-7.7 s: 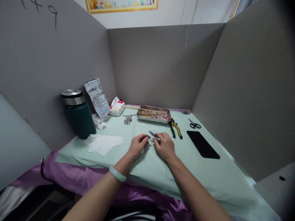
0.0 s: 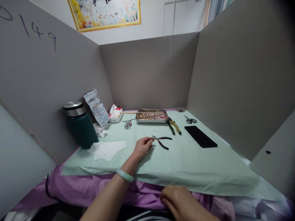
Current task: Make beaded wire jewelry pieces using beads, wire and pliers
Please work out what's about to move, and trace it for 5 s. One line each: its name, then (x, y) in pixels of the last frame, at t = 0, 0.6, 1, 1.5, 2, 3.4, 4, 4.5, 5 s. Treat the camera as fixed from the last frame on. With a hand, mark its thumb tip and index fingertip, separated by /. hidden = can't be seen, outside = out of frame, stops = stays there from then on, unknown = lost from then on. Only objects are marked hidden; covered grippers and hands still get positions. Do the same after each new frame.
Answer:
small black-handled pliers: (161, 141) (161, 141) (161, 141) (167, 126) (168, 132) (159, 131) stops
small beaded wire piece: (153, 140) (153, 139) (155, 128) stops
left hand: (153, 140)/(155, 142) (153, 140)/(155, 141) (155, 128)/(155, 131) (153, 128)/(154, 128) (156, 130)/(157, 130) (154, 128)/(155, 130) (154, 128)/(152, 131) (155, 129)/(154, 131) (155, 129)/(154, 132)
right hand: (169, 204)/(164, 207) (174, 214)/outside (161, 140)/(162, 140) (165, 128)/(163, 127) (168, 125)/(165, 130) (160, 132)/(158, 134) (159, 134)/(157, 137) stops

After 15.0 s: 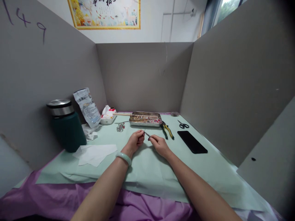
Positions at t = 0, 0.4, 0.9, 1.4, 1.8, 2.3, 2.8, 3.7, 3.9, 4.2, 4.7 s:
left hand: (145, 132)/(142, 136) (145, 133)/(142, 137) (147, 132)/(148, 133) (145, 132)/(147, 133) (145, 133)/(147, 134) (144, 133)/(145, 135) (145, 132)/(146, 133) stops

